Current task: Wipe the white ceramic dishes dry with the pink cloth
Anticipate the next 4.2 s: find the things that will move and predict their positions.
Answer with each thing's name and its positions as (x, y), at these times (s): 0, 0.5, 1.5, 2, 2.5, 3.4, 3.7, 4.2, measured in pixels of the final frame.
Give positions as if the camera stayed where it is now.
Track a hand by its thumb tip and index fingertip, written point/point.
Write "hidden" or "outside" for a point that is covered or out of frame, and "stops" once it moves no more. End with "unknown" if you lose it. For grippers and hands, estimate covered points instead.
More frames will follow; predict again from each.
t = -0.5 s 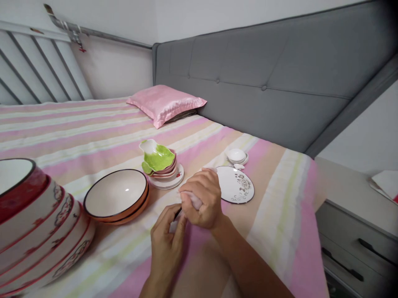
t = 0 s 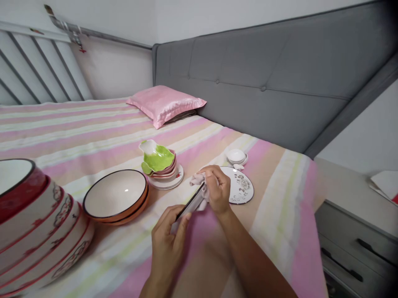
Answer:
white floral plate with dark rim: (192, 203) (194, 200) (200, 203) (200, 204) (185, 205) (183, 220) stops
pale pink cloth: (200, 185) (207, 179) (201, 170) (199, 170) (200, 176) (212, 180) (205, 197) (210, 198)
left hand: (188, 215)/(189, 212) (188, 215)/(188, 212) (199, 227)/(200, 217) (199, 231)/(207, 225) (180, 230)/(191, 232) (155, 223)/(148, 239) (159, 220)/(153, 233) (159, 222)/(154, 232)
right hand: (207, 172)/(199, 177) (215, 164)/(208, 168) (209, 167)/(204, 174) (206, 169)/(204, 177) (200, 174)/(200, 182) (222, 164)/(218, 164) (205, 175)/(200, 172) (204, 196)/(203, 192)

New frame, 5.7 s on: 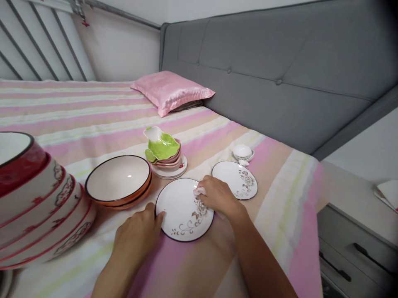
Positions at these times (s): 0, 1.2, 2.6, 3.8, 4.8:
pale pink cloth: (200, 192) (181, 188) (187, 184) (184, 183) (181, 229)
left hand: (162, 210)/(154, 217) (160, 213)/(153, 218) (150, 218)/(153, 220) (155, 212)/(154, 220) (154, 213)/(153, 219)
right hand: (203, 194)/(198, 193) (183, 197)/(176, 185) (192, 190)/(182, 177) (192, 189)/(180, 179) (189, 234)/(172, 235)

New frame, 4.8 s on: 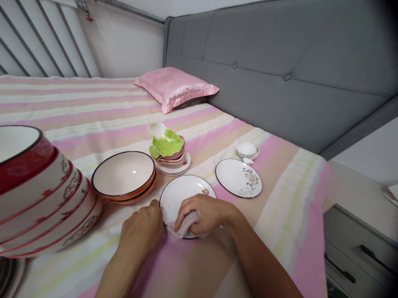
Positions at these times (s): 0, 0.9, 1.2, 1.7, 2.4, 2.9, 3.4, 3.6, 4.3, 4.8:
pale pink cloth: (185, 224) (191, 182) (178, 185) (171, 208) (185, 178) (191, 183) (196, 203) (186, 228) (186, 187) (174, 214)
right hand: (193, 229)/(176, 230) (189, 186)/(187, 172) (181, 198)/(175, 180) (185, 213)/(159, 206) (194, 188)/(181, 179) (197, 194)/(189, 181) (204, 216)/(198, 217) (198, 236)/(196, 235) (186, 196)/(182, 176) (189, 223)/(164, 212)

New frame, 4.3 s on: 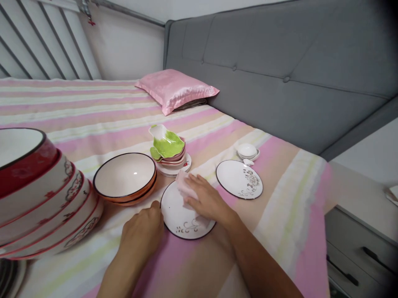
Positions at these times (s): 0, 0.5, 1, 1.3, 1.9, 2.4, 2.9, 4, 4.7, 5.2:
pale pink cloth: (187, 188) (176, 216) (181, 244) (185, 221) (177, 186) (177, 223) (186, 248) (200, 192) (187, 246) (194, 188)
right hand: (187, 197)/(183, 178) (190, 225)/(165, 213) (203, 243)/(173, 246) (198, 224)/(179, 212) (182, 208)/(175, 186) (191, 229)/(165, 225) (208, 237)/(183, 248) (202, 200)/(201, 196) (187, 241)/(192, 247) (196, 188)/(190, 175)

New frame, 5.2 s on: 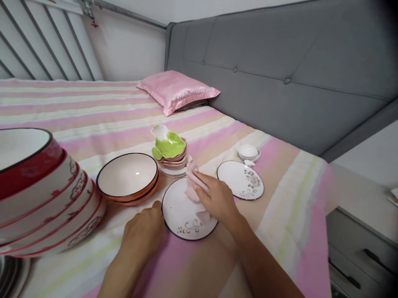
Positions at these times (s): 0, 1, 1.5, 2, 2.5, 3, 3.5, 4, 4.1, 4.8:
pale pink cloth: (196, 188) (176, 216) (185, 247) (197, 236) (183, 188) (178, 215) (186, 250) (202, 264) (197, 260) (186, 185)
right hand: (197, 188)/(192, 176) (183, 227)/(167, 223) (204, 242)/(186, 247) (213, 229)/(199, 224) (191, 200)/(181, 189) (192, 221)/(176, 224) (201, 237)/(186, 246) (211, 252)/(200, 262) (208, 240)/(199, 244) (196, 199)/(183, 184)

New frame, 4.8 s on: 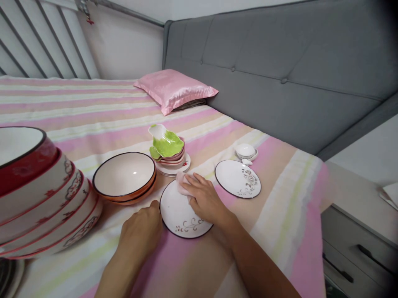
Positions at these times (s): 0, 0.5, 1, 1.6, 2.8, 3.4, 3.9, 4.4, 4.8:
pale pink cloth: (184, 185) (192, 184) (201, 195) (195, 220) (183, 192) (171, 206) (180, 228) (202, 252) (201, 188)
right hand: (194, 198)/(181, 183) (197, 194)/(189, 185) (201, 195)/(202, 194) (196, 198)/(194, 204) (178, 204)/(182, 178) (180, 219)/(160, 199) (191, 231)/(173, 235) (215, 245)/(197, 256) (202, 184)/(193, 175)

